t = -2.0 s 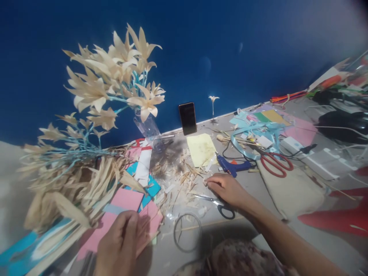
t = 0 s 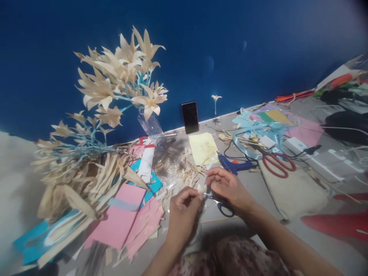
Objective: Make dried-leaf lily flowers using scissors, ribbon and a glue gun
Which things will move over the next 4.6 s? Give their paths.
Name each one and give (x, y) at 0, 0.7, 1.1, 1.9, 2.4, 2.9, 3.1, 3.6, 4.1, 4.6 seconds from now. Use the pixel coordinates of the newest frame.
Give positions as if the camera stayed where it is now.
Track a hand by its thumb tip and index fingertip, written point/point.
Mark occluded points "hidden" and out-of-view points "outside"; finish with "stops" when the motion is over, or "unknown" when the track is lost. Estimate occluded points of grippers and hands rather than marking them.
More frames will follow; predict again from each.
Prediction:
small dried-leaf petal piece: hidden hidden hidden (195, 170) (196, 180) (193, 184) (193, 189) (193, 186) (185, 184) (186, 186)
left hand: (202, 196)/(201, 203) (174, 168)/(174, 181) (186, 150)/(184, 154) (196, 173)/(190, 169) (188, 182)/(191, 186) (192, 191)/(189, 195) (192, 195)/(190, 198) (186, 187)/(188, 191) (189, 189)/(187, 190) (184, 186)/(182, 188)
right hand: (210, 186)/(207, 177) (209, 183)/(206, 184) (212, 180)/(212, 183) (205, 170)/(205, 179) (197, 178)/(202, 182) (196, 185)/(196, 186) (194, 185)/(197, 189) (197, 185)/(201, 186) (191, 186)/(196, 189) (186, 188)/(191, 190)

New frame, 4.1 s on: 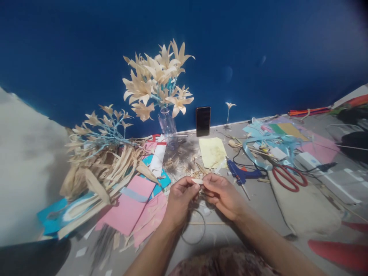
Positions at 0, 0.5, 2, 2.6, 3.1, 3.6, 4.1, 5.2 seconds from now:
small dried-leaf petal piece: (197, 181) (198, 183) hidden hidden hidden (198, 182) (211, 193) (211, 192)
left hand: (201, 185)/(198, 187) (196, 182)/(193, 184) (187, 175)/(181, 180) (188, 176)/(182, 181) (186, 175)/(181, 180) (200, 185)/(197, 189) (213, 196)/(209, 201) (216, 196)/(207, 194)
right hand: (204, 183)/(207, 187) (198, 184)/(201, 187) (246, 175)/(243, 175) (197, 148)/(195, 147) (196, 144)/(197, 145) (200, 175)/(205, 174) (215, 189)/(216, 193) (214, 193)/(214, 196)

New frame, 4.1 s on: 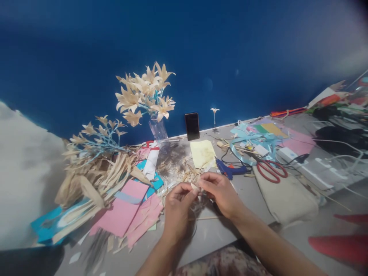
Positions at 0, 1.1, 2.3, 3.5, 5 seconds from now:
small dried-leaf petal piece: (195, 186) (196, 186) (187, 182) (183, 178) (188, 183)
left hand: (196, 188)/(194, 193) (199, 189)/(193, 188) (189, 185)/(183, 184) (187, 179)/(178, 181) (189, 188)/(184, 188)
right hand: (197, 182)/(200, 186) (198, 186)/(199, 189) (194, 195)/(197, 196) (190, 185)/(193, 185) (191, 187)/(196, 192)

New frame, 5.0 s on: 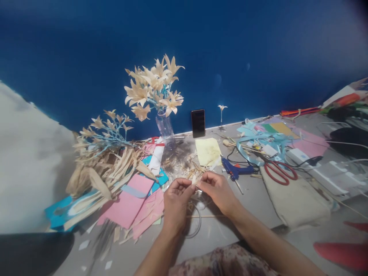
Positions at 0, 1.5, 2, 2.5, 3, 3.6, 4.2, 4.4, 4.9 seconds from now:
blue glue gun: (234, 169) (234, 169) (234, 169) (230, 167) (248, 165) (243, 172) (236, 181) stops
small dried-leaf petal piece: (194, 180) (198, 176) (201, 173) (200, 163) (206, 164) (211, 163) stops
left hand: (195, 185)/(189, 185) (201, 181)/(192, 182) (204, 178)/(196, 179) (203, 167)/(191, 167) (207, 162)/(198, 163) (213, 160)/(204, 162) (211, 162)/(203, 163) stops
right hand: (197, 184)/(202, 189) (216, 184)/(215, 188) (237, 183)/(235, 187) (242, 171)/(233, 165) (247, 170)/(242, 161) unknown

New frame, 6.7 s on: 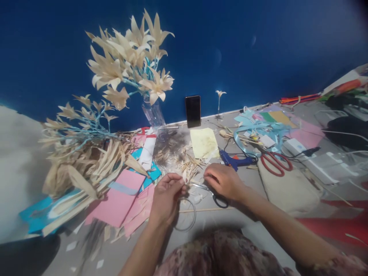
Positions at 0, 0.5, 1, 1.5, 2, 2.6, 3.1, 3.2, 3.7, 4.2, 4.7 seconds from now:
small dried-leaf petal piece: (185, 176) (196, 178) (195, 181) (190, 178) (193, 178) (193, 179) (191, 181) (191, 181) (189, 180) (189, 180) (196, 180)
left hand: (186, 179)/(179, 179) (199, 183)/(190, 181) (192, 185)/(185, 184) (190, 181)/(182, 180) (191, 181)/(184, 180) (188, 182)/(187, 182) (195, 187)/(193, 188) (196, 187)/(193, 189) (195, 186)/(192, 190) (195, 186)/(194, 192) (198, 188)/(197, 191)
right hand: (206, 177)/(205, 179) (213, 186)/(205, 187) (204, 183)/(203, 186) (200, 177)/(206, 186) (197, 179)/(199, 186) (198, 179)/(200, 187) (197, 181)/(201, 190) (196, 182)/(201, 190) (197, 184)/(197, 187) (199, 180)/(197, 183) (200, 178)/(204, 185)

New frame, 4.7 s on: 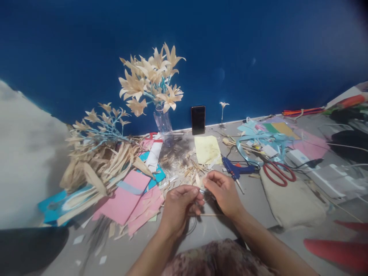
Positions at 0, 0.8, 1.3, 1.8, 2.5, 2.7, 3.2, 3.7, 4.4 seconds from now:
small dried-leaf petal piece: (199, 182) (195, 185) (199, 187) (199, 187) (199, 190) stops
left hand: (201, 189)/(200, 193) (201, 189)/(198, 197) (205, 195)/(201, 197) (200, 188)/(199, 194) (197, 188)/(194, 196) stops
right hand: (203, 180)/(207, 188) (201, 185)/(204, 192) (205, 184)/(209, 192) (205, 184)/(208, 193) (202, 188)/(207, 195) stops

